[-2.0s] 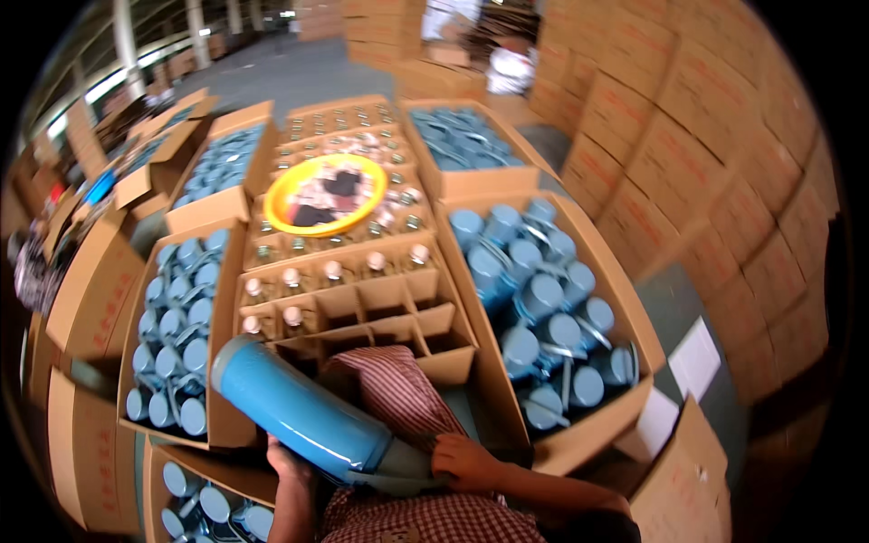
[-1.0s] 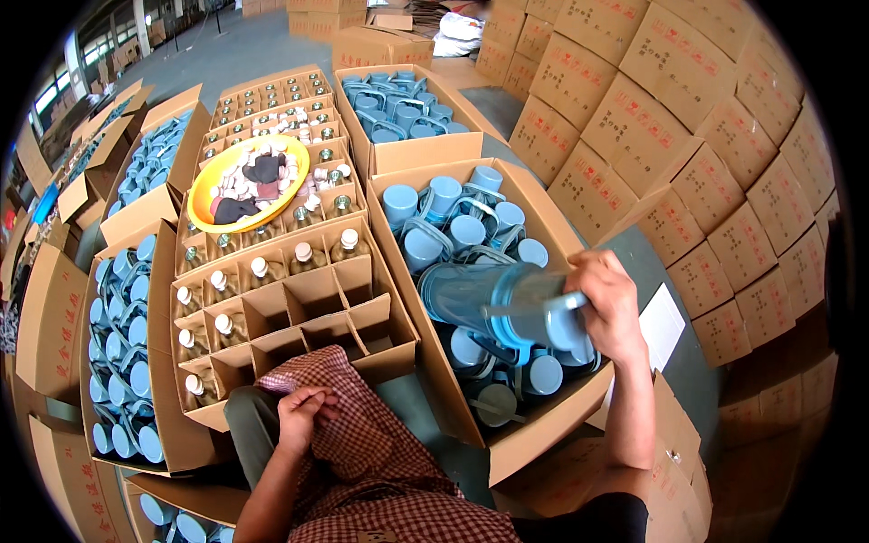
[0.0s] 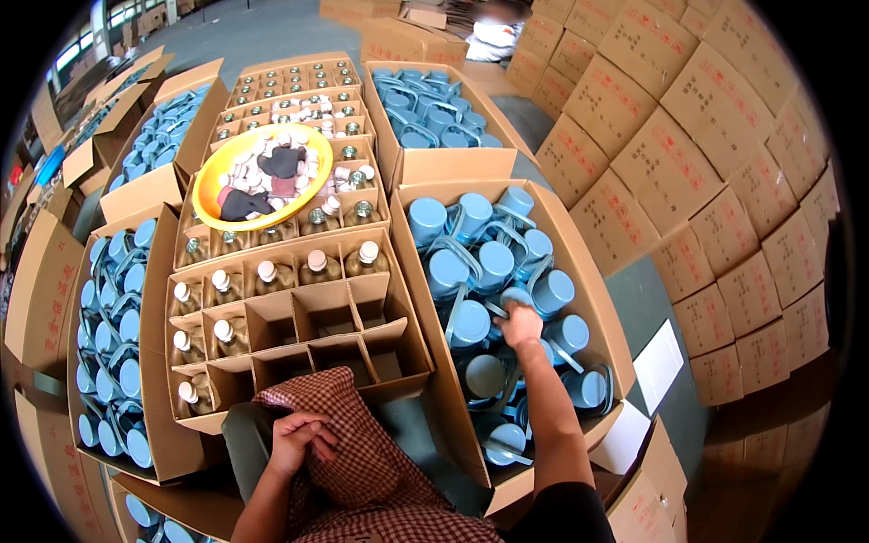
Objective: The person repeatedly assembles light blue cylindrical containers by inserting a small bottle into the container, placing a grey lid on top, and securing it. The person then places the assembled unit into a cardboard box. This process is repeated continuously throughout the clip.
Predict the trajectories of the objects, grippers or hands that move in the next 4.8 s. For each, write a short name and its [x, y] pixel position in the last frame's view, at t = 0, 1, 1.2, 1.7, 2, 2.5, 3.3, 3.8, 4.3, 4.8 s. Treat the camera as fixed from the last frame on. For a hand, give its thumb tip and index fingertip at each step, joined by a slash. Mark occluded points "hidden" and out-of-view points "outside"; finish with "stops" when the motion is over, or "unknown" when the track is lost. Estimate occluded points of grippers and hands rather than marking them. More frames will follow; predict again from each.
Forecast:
light blue thermos: [515, 304] [205, 415] [269, 438] [260, 429] [264, 422] [187, 417] [254, 423] [254, 423] [254, 423] [284, 419]
round grey lid: hidden [106, 338] [233, 336] [219, 338] [224, 344] [144, 365] [167, 324] [77, 338] [76, 411] [118, 339]
silvery glass liner bottle: [272, 277] [272, 277] [272, 277] [272, 277] [272, 277] [272, 277] [230, 263] [88, 307] [133, 372] [163, 394]
left hand: [314, 423]/[327, 421] [165, 354]/[184, 329] [223, 389]/[246, 368] [215, 388]/[239, 368] [215, 386]/[241, 368] [117, 407]/[125, 350] [179, 339]/[196, 328] [98, 296]/[120, 269] [90, 390]/[117, 387] [112, 388]/[106, 338]
right hand: [496, 322]/[507, 311] [376, 482]/[361, 481] [346, 475]/[334, 462] [194, 342]/[199, 297] [131, 342]/[143, 293] [147, 305]/[139, 320] [251, 257]/[226, 230] [107, 341]/[66, 312] [181, 347]/[144, 309] [206, 281]/[194, 270]

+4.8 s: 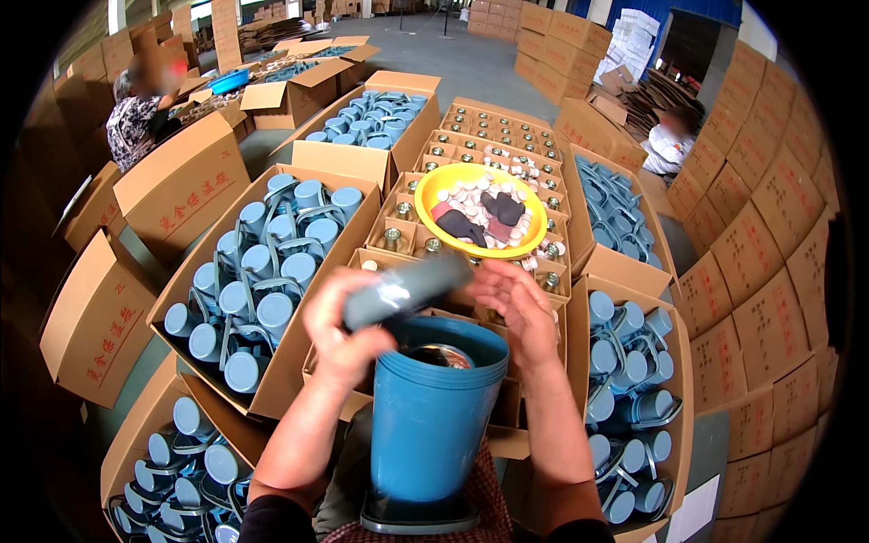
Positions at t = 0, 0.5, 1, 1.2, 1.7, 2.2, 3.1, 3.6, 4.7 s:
light blue thermos: [432, 421] [429, 427] [431, 438] [420, 441] [407, 434] [425, 430] [443, 432] [443, 434] [417, 411]
round grey lid: [407, 289] [443, 350] [447, 357] [433, 354] [428, 352] [443, 351] [461, 348] [469, 352] [370, 327]
left hand: [381, 328]/[372, 278] [394, 369]/[421, 341] [433, 433]/[431, 364] [438, 411]/[419, 372] [421, 405]/[408, 353] [423, 358]/[414, 347] [458, 375]/[452, 354] [464, 376]/[458, 355] [368, 410]/[382, 415]
right hand: [509, 288]/[480, 271] [519, 349]/[493, 343] [504, 396]/[494, 352] [487, 364]/[482, 353] [505, 318]/[471, 340] [523, 320]/[471, 306] [530, 297]/[450, 300] [528, 294]/[458, 324] outside/[483, 533]

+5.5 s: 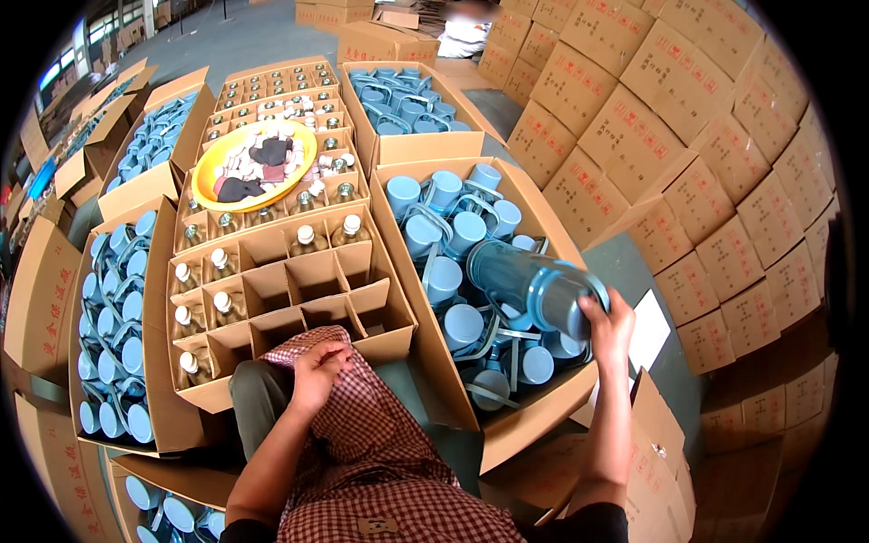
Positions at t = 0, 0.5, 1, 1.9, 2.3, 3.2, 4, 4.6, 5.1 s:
light blue thermos: [532, 285] [511, 262] [507, 255] [492, 268] stops
light blue thermos: hidden hidden hidden [518, 207] [273, 307] [201, 379] [196, 338] stops
round grey lid: hidden hidden hidden hidden [223, 194] [175, 310] [199, 254] [235, 250] [159, 227]
silvery glass liner bottle: [350, 231] [350, 231] [350, 231] [350, 231] [350, 231] [350, 231] [342, 228] [344, 228] [170, 186]
left hand: [341, 354]/[347, 347] [335, 362]/[341, 357] [348, 370]/[349, 365] [357, 335]/[364, 334] [243, 298]/[265, 288] [107, 301]/[157, 241] [168, 250]/[178, 242] [249, 264]/[257, 257] [173, 204]/[197, 180]
right hand: [582, 301]/[590, 297] [543, 238]/[552, 238] [505, 245]/[516, 245] [542, 229]/[558, 235] [373, 442]/[367, 431] [185, 298]/[178, 280] [335, 236]/[339, 226] [361, 227]/[354, 204] [229, 244]/[173, 212]

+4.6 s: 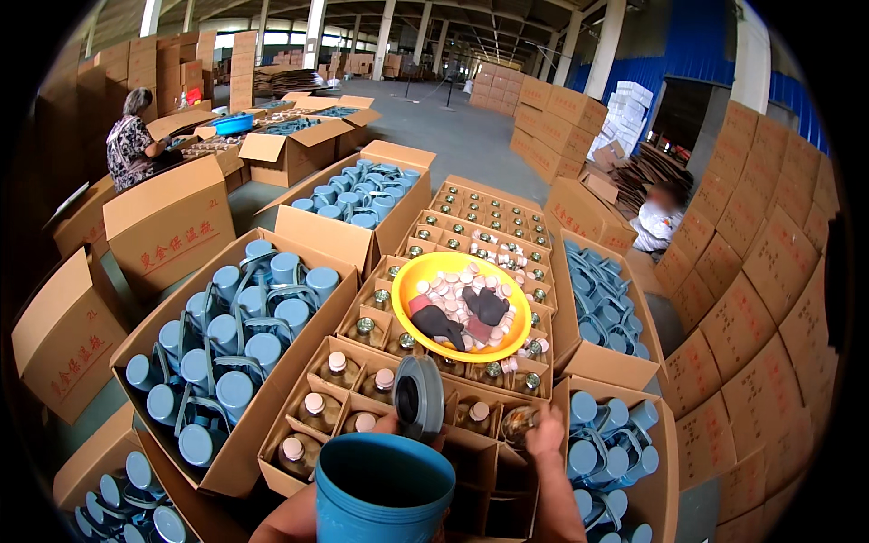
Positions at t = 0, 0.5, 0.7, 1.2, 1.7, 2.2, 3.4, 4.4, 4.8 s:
light blue thermos: [383, 498] [383, 498] [383, 498] outside outside outside outside outside outside
round grey lid: [418, 398] [361, 336] [322, 346] [329, 395] [373, 458] [422, 485] [426, 489] [397, 483] [385, 478]
silvery glass liner bottle: [520, 425] [457, 375] [450, 362] [407, 516] [402, 517] hidden hidden hidden hidden
left hand: [429, 426]/[434, 415] [397, 333]/[430, 318] [390, 318]/[432, 305] [346, 393]/[392, 397] [366, 502]/[338, 437] [386, 530]/[408, 491] outside/[416, 506] [380, 524]/[383, 466] [371, 518]/[374, 461]
right hand: [530, 426]/[536, 403] [495, 479]/[474, 437] [562, 404]/[570, 295] [460, 497]/[426, 455] [506, 433]/[476, 390] [521, 485]/[477, 466] [527, 480]/[479, 469] [432, 481]/[449, 481] [435, 467]/[440, 474]

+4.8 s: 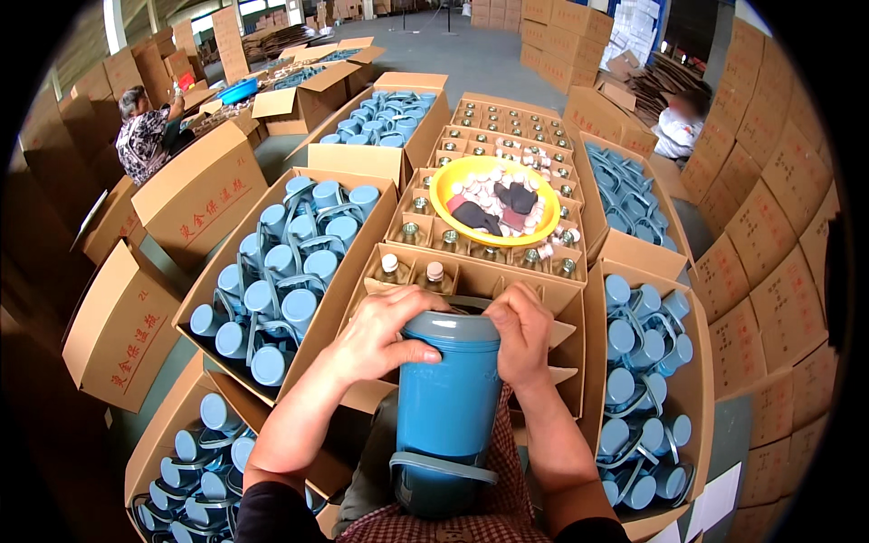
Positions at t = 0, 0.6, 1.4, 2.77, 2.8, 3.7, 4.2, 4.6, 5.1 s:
light blue thermos: [447, 407] [449, 393] [453, 398] [465, 403] [464, 400] [452, 404] [491, 436] [482, 467] [513, 456]
round grey lid: [452, 320] [457, 319] [467, 320] [504, 323] [503, 326] [488, 336] [541, 380] [530, 435] [578, 390]
left hand: [442, 360]/[442, 307] [424, 376]/[436, 309] [461, 357]/[446, 317] [526, 352]/[509, 333] [505, 349]/[495, 331] [480, 350]/[481, 335] [515, 375]/[532, 384] [516, 395]/[527, 411] [485, 419]/[488, 415]
right hand: [493, 302]/[497, 317] [531, 301]/[483, 308] [536, 294]/[494, 296] [554, 286]/[484, 266] [557, 292]/[487, 271] [559, 297]/[479, 310] [548, 405]/[519, 395] [516, 472]/[519, 444] [580, 376]/[577, 372]

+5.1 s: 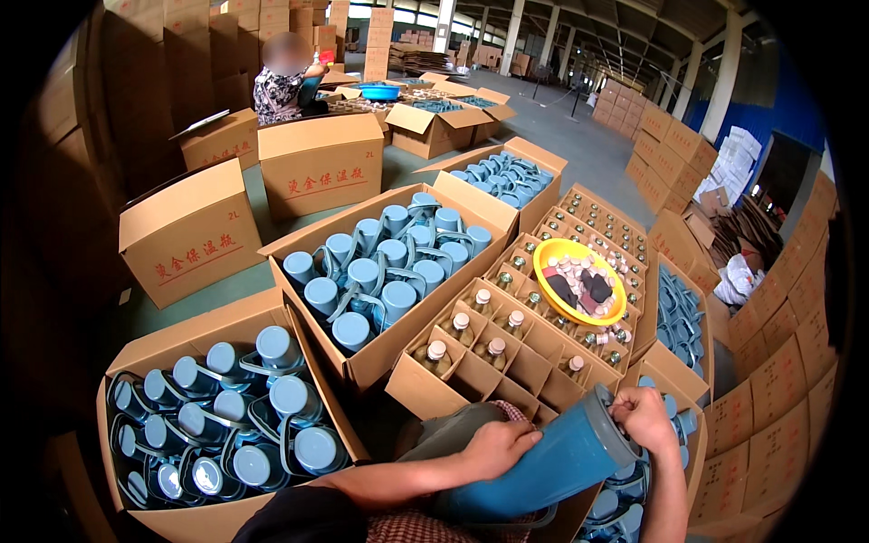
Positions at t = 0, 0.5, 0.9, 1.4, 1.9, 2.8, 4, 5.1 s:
light blue thermos: [543, 468] [526, 466] [485, 420] [517, 431] [695, 503] hidden hidden hidden
light blue thermos: [350, 330] [350, 330] [350, 330] [350, 330] [350, 330] [346, 329] [314, 229] [458, 343]
round grey lid: [611, 425] [577, 441] [509, 346] [513, 328] hidden hidden hidden hidden
left hand: [535, 429]/[532, 432] [550, 430]/[554, 445] [457, 374]/[472, 391] [468, 382]/[486, 394] [508, 418]/[511, 428] [375, 326]/[370, 316] [293, 225]/[290, 213] [398, 283]/[443, 263]
right hand: [615, 414]/[614, 411] [582, 451]/[586, 423] [539, 492]/[545, 452] [538, 530]/[554, 533] [709, 537]/outside [657, 490]/[663, 491] [496, 363]/[490, 356] [488, 292]/[472, 268]

